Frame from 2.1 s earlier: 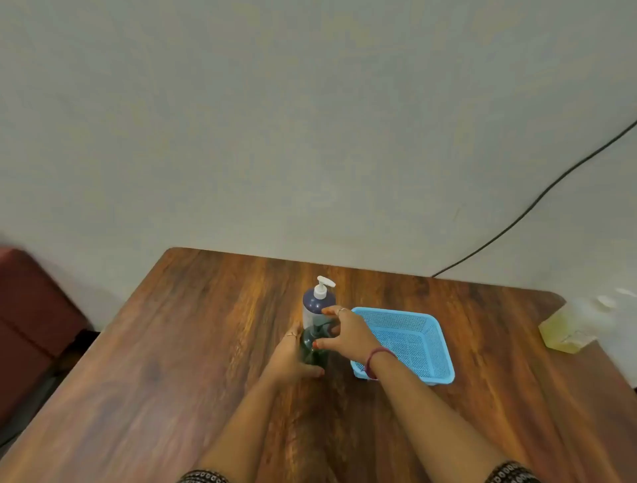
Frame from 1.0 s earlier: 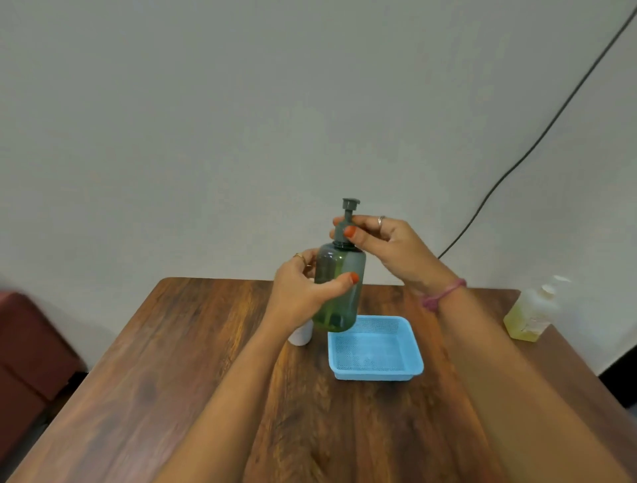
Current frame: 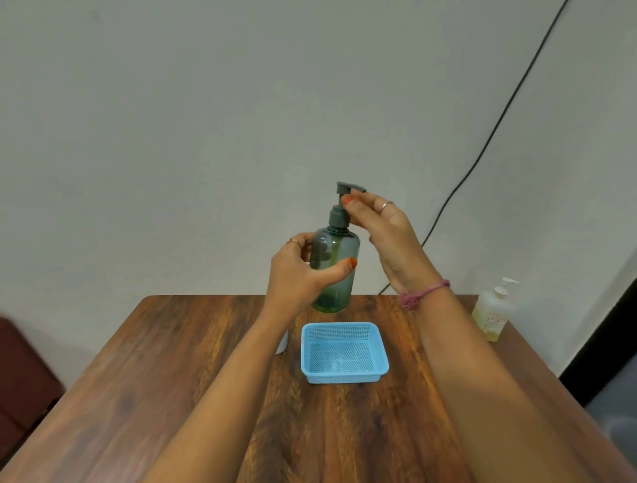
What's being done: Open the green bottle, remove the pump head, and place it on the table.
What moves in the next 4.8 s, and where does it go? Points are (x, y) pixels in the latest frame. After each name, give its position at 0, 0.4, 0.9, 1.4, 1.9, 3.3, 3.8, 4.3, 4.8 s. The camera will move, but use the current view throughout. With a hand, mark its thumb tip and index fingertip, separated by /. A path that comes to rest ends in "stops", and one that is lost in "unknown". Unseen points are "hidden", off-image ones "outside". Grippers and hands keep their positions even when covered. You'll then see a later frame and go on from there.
green translucent bottle: (333, 269) (335, 271) (333, 276) (330, 283) (322, 290) (295, 314) (288, 383) (295, 422) (299, 424)
dark green pump head with yellow tube: (339, 213) (346, 212) (342, 221) (341, 227) (347, 214) (390, 221) (374, 359) (343, 457) (342, 463)
left hand: (352, 260)/(327, 235) (355, 263)/(328, 237) (352, 271)/(323, 241) (349, 280)/(319, 248) (341, 289)/(313, 256) (313, 321)/(287, 289) (306, 394)/(280, 365) (311, 439)/(285, 409) (317, 444)/(286, 404)
right hand: (345, 202)/(344, 195) (332, 216)/(352, 194) (342, 218)/(351, 192) (324, 228)/(343, 201) (342, 216)/(357, 194) (386, 218)/(408, 204) (370, 366)/(368, 363) (340, 461)/(344, 468) (340, 462)/(346, 473)

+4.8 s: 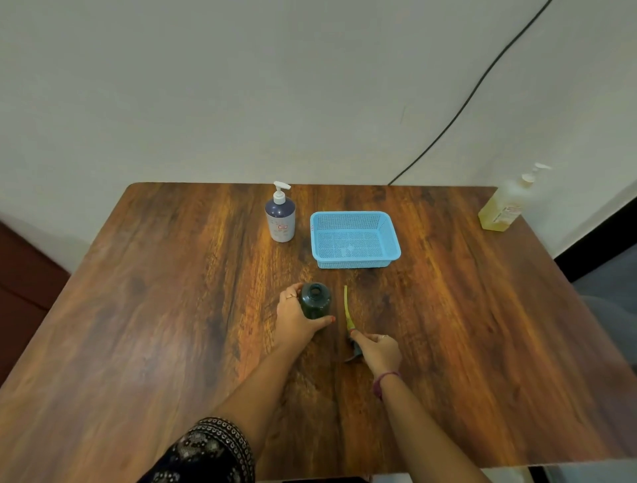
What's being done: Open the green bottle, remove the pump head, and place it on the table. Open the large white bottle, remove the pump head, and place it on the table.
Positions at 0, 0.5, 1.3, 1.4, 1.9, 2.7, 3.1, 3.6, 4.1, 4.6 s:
large white bottle: (505, 205) (505, 205) (505, 205) (505, 205) (511, 204) (516, 212) (486, 216) (430, 233) (401, 235) (398, 232)
white pump head with tube: (530, 177) (530, 177) (530, 177) (530, 177) (523, 179) (529, 172) (512, 161) (462, 161) (429, 152) (426, 143)
left hand: (334, 317)/(301, 285) (351, 283)/(321, 251) (516, 219)/(487, 195) (520, 219)/(488, 193) (511, 215)/(494, 189) (527, 214)/(496, 192) (500, 222)/(463, 191) (454, 235)/(406, 195) (428, 238)/(375, 193) (420, 233)/(374, 186)
right hand: (354, 331)/(358, 339) (394, 308)/(395, 313) (555, 194)/(557, 192) (558, 188)/(562, 184) (517, 181)/(524, 177) (523, 176)/(524, 173) (504, 174)/(486, 159) (438, 174)/(451, 146) (402, 167)/(410, 142) (421, 158)/(414, 121)

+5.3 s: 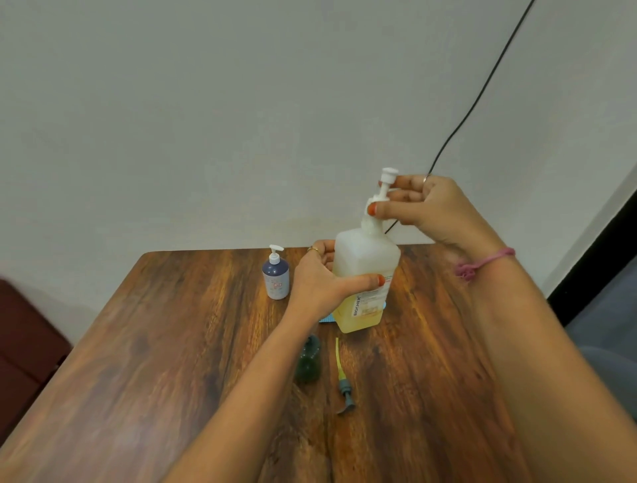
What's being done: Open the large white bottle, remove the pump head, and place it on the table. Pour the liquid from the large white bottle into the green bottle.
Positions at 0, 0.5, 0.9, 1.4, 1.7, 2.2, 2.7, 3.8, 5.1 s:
green translucent bottle: (308, 361) (308, 361) (308, 361) (308, 361) (308, 361) (308, 361) (308, 361) (308, 361) (311, 344)
large white bottle: (363, 279) (361, 282) (351, 289) (348, 294) (350, 297) (352, 306) (375, 333) (374, 343) (372, 340)
white pump head with tube: (378, 203) (414, 158) (439, 151) (440, 153) (449, 163) (474, 249) (446, 345) (425, 371) (425, 304)
left hand: (380, 279)/(344, 247) (377, 284)/(340, 251) (369, 291)/(332, 260) (366, 296)/(329, 263) (367, 299)/(331, 268) (367, 314)/(335, 282) (388, 347)/(365, 315) (383, 363)/(362, 325) (328, 358)/(307, 331)
right hand: (371, 210)/(378, 183) (409, 158)/(420, 140) (437, 146)/(443, 135) (439, 146)/(444, 137) (446, 154)/(451, 147) (472, 246)/(492, 244) (440, 351)/(449, 357) (414, 396)/(425, 379) (360, 356)/(374, 321)

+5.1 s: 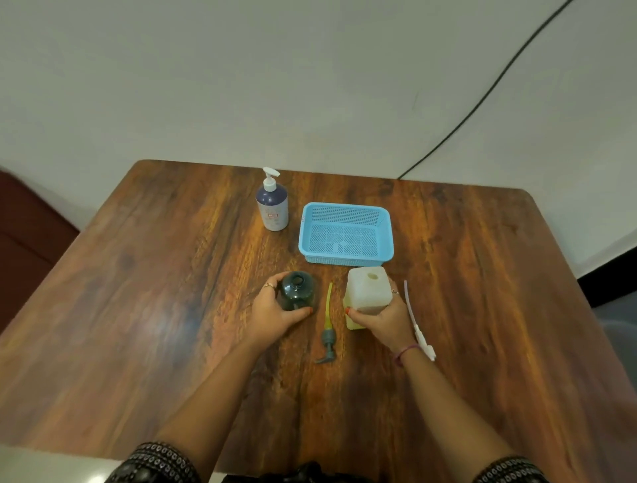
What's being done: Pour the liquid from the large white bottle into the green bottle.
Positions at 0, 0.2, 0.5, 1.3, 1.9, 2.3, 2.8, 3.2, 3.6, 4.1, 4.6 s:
green translucent bottle: (297, 291) (307, 265) (324, 219) (340, 109) (344, 85) (342, 90) (340, 91) (340, 94) (339, 98) (335, 101) (332, 100)
large white bottle: (367, 296) (374, 281) (396, 223) (422, 76) (428, 34) (428, 28) (426, 23) (429, 21) (430, 16) (426, 15) (423, 13)
left hand: (311, 310)/(293, 276) (321, 286)/(301, 247) (341, 239)/(314, 194) (369, 135)/(327, 70) (376, 116)/(328, 46) (375, 120)/(328, 51) (372, 121)/(324, 53) (374, 124)/(325, 58) (374, 127)/(324, 61) (371, 129)/(318, 65) (368, 129)/(315, 65)
right hand: (349, 312)/(373, 275) (355, 298)/(377, 263) (375, 245)/(392, 216) (401, 128)/(415, 28) (416, 98)/outside (420, 93)/outside (421, 89)/outside (427, 86)/outside (430, 83)/outside (427, 82)/outside (424, 81)/outside

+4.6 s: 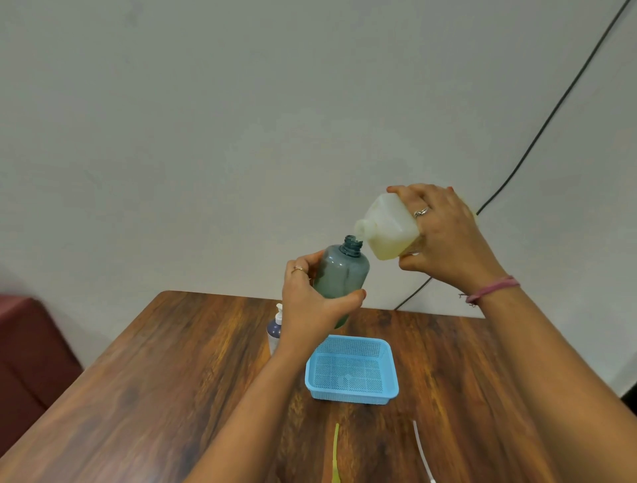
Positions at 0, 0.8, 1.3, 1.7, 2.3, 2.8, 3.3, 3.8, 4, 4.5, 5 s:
green translucent bottle: (340, 277) (342, 277) (345, 278) (347, 280) (348, 280) (344, 282) (344, 282) (345, 284) (345, 285) (346, 288) (344, 290)
left hand: (366, 294)/(328, 254) (369, 294)/(331, 255) (372, 295)/(333, 255) (374, 296)/(338, 257) (375, 297)/(338, 258) (372, 298)/(333, 258) (371, 298)/(333, 258) (371, 300)/(332, 260) (372, 300)/(332, 260) (373, 305)/(331, 263) (372, 306)/(331, 264)

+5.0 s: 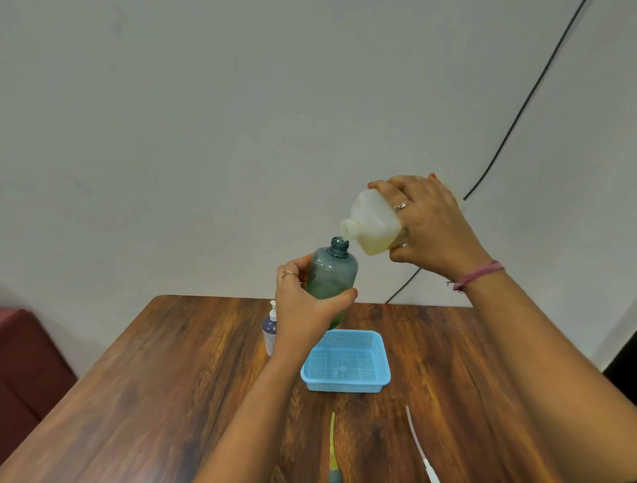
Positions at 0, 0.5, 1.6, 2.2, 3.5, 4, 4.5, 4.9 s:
green translucent bottle: (330, 279) (330, 279) (328, 283) (318, 301) (280, 448) (278, 453) stops
dark green pump head with yellow tube: (334, 470) (334, 470) (334, 470) (334, 470) (334, 470) (334, 470) (334, 470) (261, 448)
large white bottle: (381, 220) (379, 221) (374, 236) (383, 260) (386, 438) (390, 447) stops
left hand: (357, 293)/(318, 256) (356, 292)/(317, 257) (354, 295)/(314, 261) (340, 311)/(302, 278) (298, 468)/(272, 433) (298, 475)/(267, 433) outside/(267, 441) (294, 481)/(271, 436)
right hand: (393, 252)/(375, 185) (392, 253)/(373, 186) (379, 269)/(375, 203) (370, 289)/(384, 232) (365, 456)/(396, 418) (368, 472)/(401, 438) outside outside/(318, 477)

